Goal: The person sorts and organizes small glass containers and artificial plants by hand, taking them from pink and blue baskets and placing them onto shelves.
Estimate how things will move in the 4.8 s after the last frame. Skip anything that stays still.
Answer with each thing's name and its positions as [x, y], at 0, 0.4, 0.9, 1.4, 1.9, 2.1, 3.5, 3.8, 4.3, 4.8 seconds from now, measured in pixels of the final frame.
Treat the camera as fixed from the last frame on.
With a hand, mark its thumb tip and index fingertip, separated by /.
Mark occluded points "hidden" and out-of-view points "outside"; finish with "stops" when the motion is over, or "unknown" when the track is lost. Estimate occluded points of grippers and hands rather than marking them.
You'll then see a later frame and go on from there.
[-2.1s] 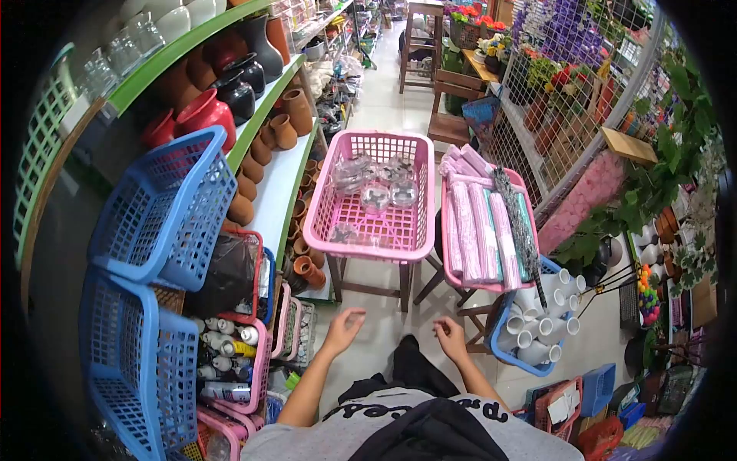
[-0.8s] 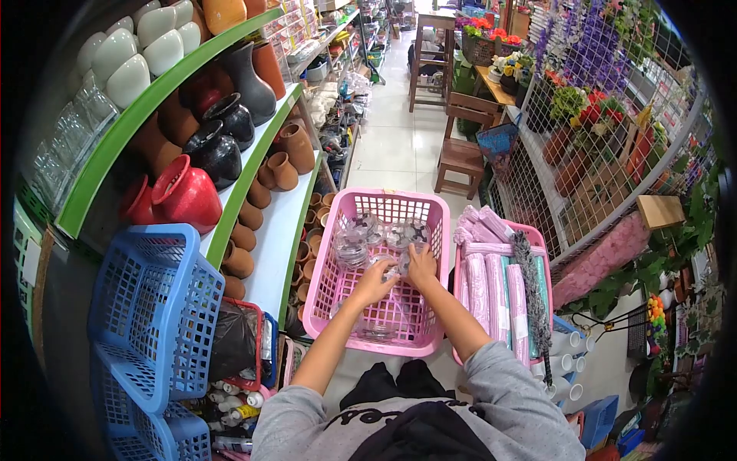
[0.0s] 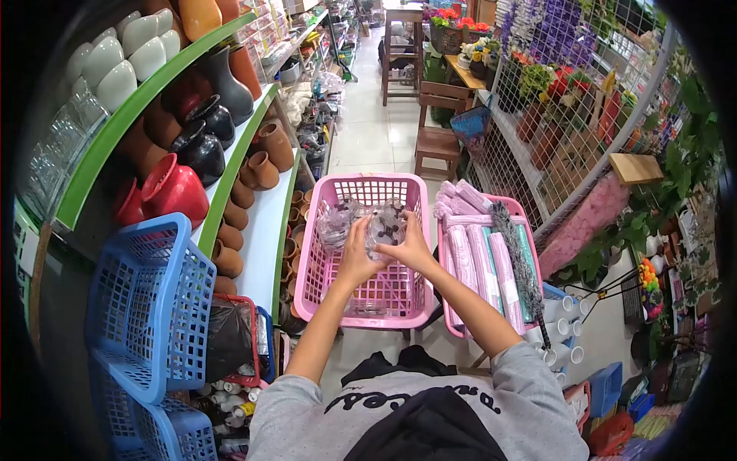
gray fluffy duster: [518, 260] [518, 260] [517, 262] [482, 230] [395, 232] [375, 244] [391, 238] [379, 248] [378, 247] [390, 234]
round clear container with dark cross insert: [387, 227] [420, 232] [492, 244] [433, 226] [350, 235] [334, 229] [334, 231] [337, 236] [342, 234] [343, 226]
left hand: [391, 259]/[368, 216] [432, 255]/[409, 214] [495, 266]/[485, 222] [444, 250]/[419, 204] [367, 252]/[330, 213] [359, 248]/[326, 210] [347, 229]/[341, 212] [331, 223]/[341, 211] [331, 221]/[341, 211] [323, 219]/[345, 212]
right hand: [377, 248]/[402, 212] [450, 234]/[459, 221] [515, 266]/[524, 255] [489, 245]/[489, 226] [391, 232]/[378, 205] [373, 240]/[358, 216] [397, 240]/[385, 210] [382, 250]/[370, 219] [385, 249]/[372, 218] [389, 243]/[380, 212]

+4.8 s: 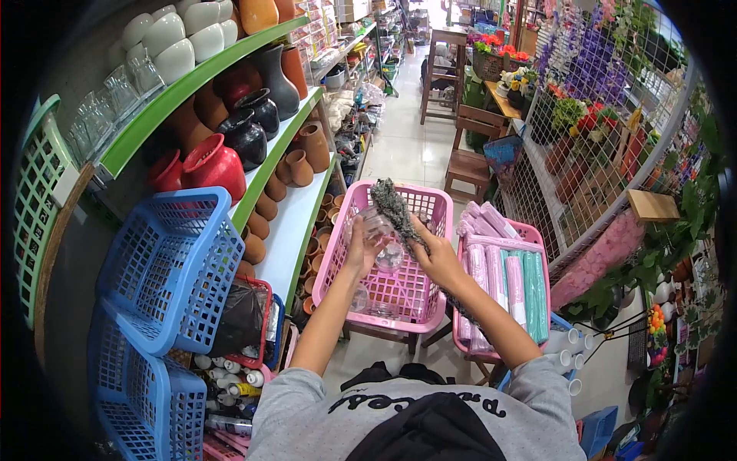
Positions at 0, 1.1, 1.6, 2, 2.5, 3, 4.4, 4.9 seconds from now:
gray fluffy duster: [415, 239] [415, 240] [426, 243] [409, 255] [411, 256] [413, 267] [422, 260] [470, 266]
round clear container with dark cross insert: [372, 226] [373, 228] [374, 230] [377, 224] [375, 229] [372, 227] [394, 243] [407, 245]
left hand: [355, 217]/[376, 214] [358, 225]/[379, 221] [351, 222]/[385, 215] [352, 213]/[387, 213] [361, 219]/[385, 220] [354, 220]/[382, 216] [409, 267]/[388, 226] [420, 265]/[396, 227]
right hand: [412, 246]/[409, 216] [413, 245]/[410, 217] [418, 239]/[417, 215] [409, 260]/[401, 235] [414, 259]/[403, 233] [416, 266]/[403, 239] [425, 266]/[415, 237] [464, 259]/[467, 236]

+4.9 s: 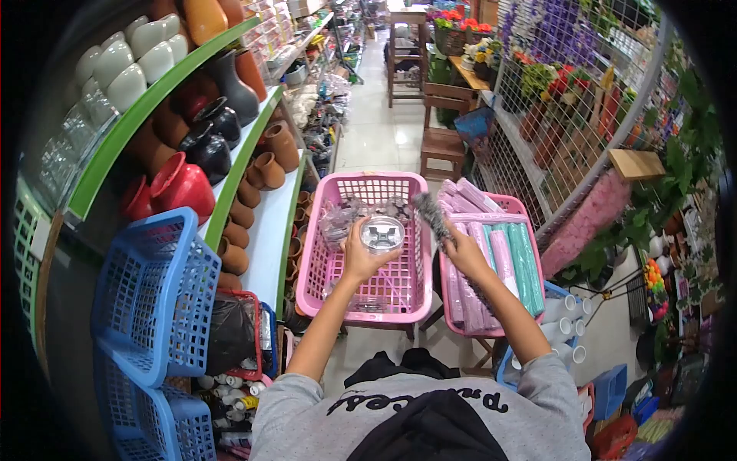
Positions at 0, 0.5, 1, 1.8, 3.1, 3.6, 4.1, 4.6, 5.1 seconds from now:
gray fluffy duster: [451, 248] [523, 280] [507, 261] [431, 224] [392, 235] [382, 234] [402, 234] [399, 248] [390, 237]
round clear container with dark cross insert: [382, 235] [485, 248] [488, 253] stops
round clear container with dark cross insert: hidden [395, 213] [395, 213] [388, 213] [365, 225] [353, 227] [358, 224] [352, 226] [349, 227]
left hand: [399, 253]/[369, 218] [490, 266]/[477, 230] [491, 267]/[485, 230] [395, 233]/[385, 210] [384, 240]/[355, 208] [368, 240]/[340, 210] [376, 240]/[341, 207] [365, 232]/[357, 211] [343, 219]/[354, 204]
right hand: [445, 241]/[444, 217] [521, 256]/[529, 242] [503, 257]/[514, 233] [427, 224]/[426, 198] [398, 234]/[387, 208] [382, 240]/[369, 212] [397, 246]/[384, 216] [401, 252]/[388, 224] [388, 241]/[380, 213]

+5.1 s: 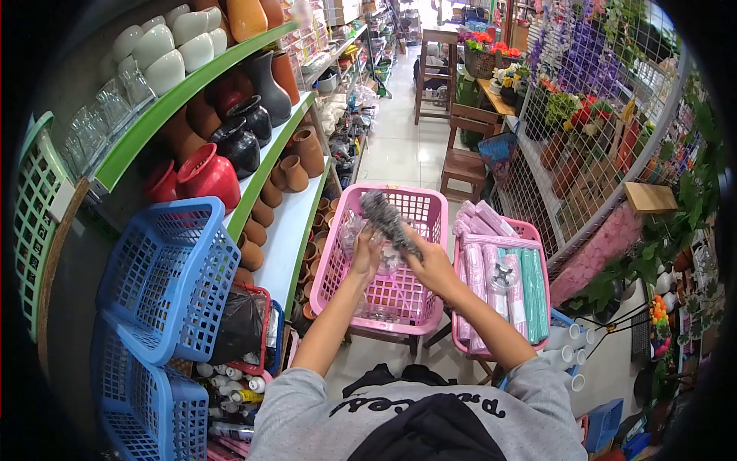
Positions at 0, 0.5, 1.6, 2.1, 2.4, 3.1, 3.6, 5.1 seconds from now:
gray fluffy duster: [410, 249] [409, 258] [427, 247] [417, 243] [425, 248] [421, 248] [411, 258] [428, 256]
round clear container with dark cross insert: [371, 236] [368, 238] [379, 226] [373, 231] [374, 224] [378, 229] [374, 228] [394, 246]
left hand: [366, 227]/[378, 215] [361, 221]/[377, 216] [354, 218]/[377, 212] [355, 223]/[379, 218] [351, 220]/[380, 210] [356, 220]/[385, 218] [357, 220]/[384, 216] [405, 263]/[379, 227]
right hand: [407, 253]/[403, 225] [412, 263]/[402, 233] [419, 241]/[424, 213] [412, 247]/[412, 219] [414, 242]/[416, 216] [422, 256]/[412, 229] [409, 264]/[403, 234] [424, 261]/[420, 231]

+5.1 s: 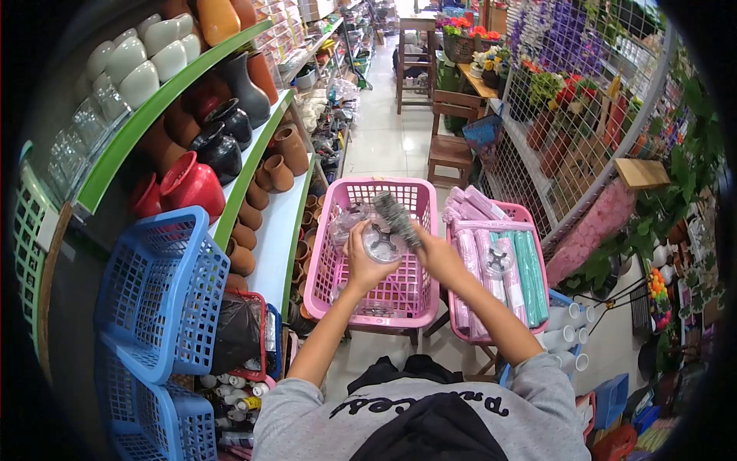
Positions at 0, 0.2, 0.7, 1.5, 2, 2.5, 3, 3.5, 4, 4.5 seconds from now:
gray fluffy duster: [419, 247] [455, 250] [529, 264] [523, 268] [523, 268] [523, 268] [523, 268] [523, 268] [523, 268] hidden
round clear container with dark cross insert: [496, 258] [496, 258] [496, 258] [495, 259] [512, 254] [476, 258] [382, 380] outside outside hidden
round clear container with dark cross insert: [383, 240] [409, 240] [476, 240] [476, 243] [465, 246] [421, 272] [326, 406] outside outside hidden
left hand: [397, 256]/[367, 221] [424, 262]/[398, 222] [487, 261]/[473, 220] [486, 262]/[472, 220] [480, 269]/[461, 222] [445, 304]/[410, 248] [363, 430]/[301, 390] outside unknown
right hand: [416, 252]/[409, 222] [452, 247]/[454, 223] [525, 251]/[535, 234] [486, 273]/[511, 236] [503, 272]/[530, 226] [473, 290]/[492, 215] [387, 420]/[374, 356] outside outside unknown

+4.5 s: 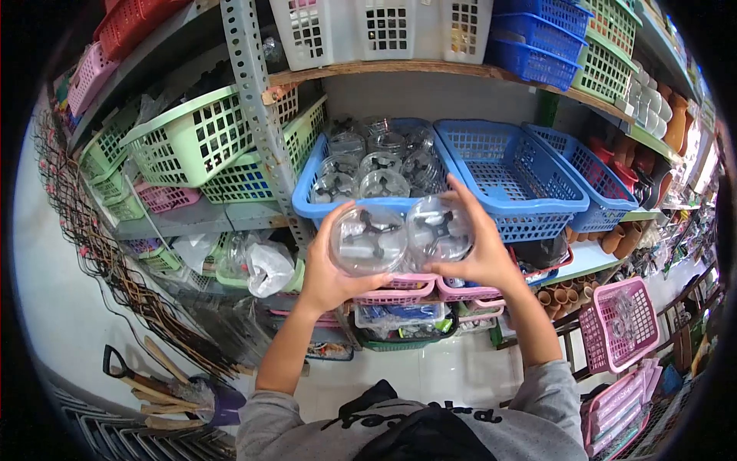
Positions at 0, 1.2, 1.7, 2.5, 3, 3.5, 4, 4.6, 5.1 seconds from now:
round clear container with dark cross insert: [440, 230] [428, 180] [431, 186] [431, 186] [431, 186] [431, 186] [431, 186] hidden hidden
round clear container with dark cross insert: [368, 240] [369, 173] [397, 146] [418, 156] [422, 155] [422, 155] [422, 155] hidden hidden
left hand: [388, 278]/[352, 204] [385, 194]/[354, 143] [396, 164]/[367, 129] [402, 183]/[381, 166] [407, 175]/[398, 150] [389, 363]/[385, 356] [376, 397]/[373, 395] [395, 365]/[389, 364] [451, 389]/[447, 385]
right hand: [431, 267]/[453, 177] [411, 171]/[411, 140] [403, 168]/[403, 118] [415, 172]/[416, 131] [446, 176]/[446, 140] [458, 375]/[461, 366] [457, 414]/[461, 412] [427, 454]/[426, 458] outside

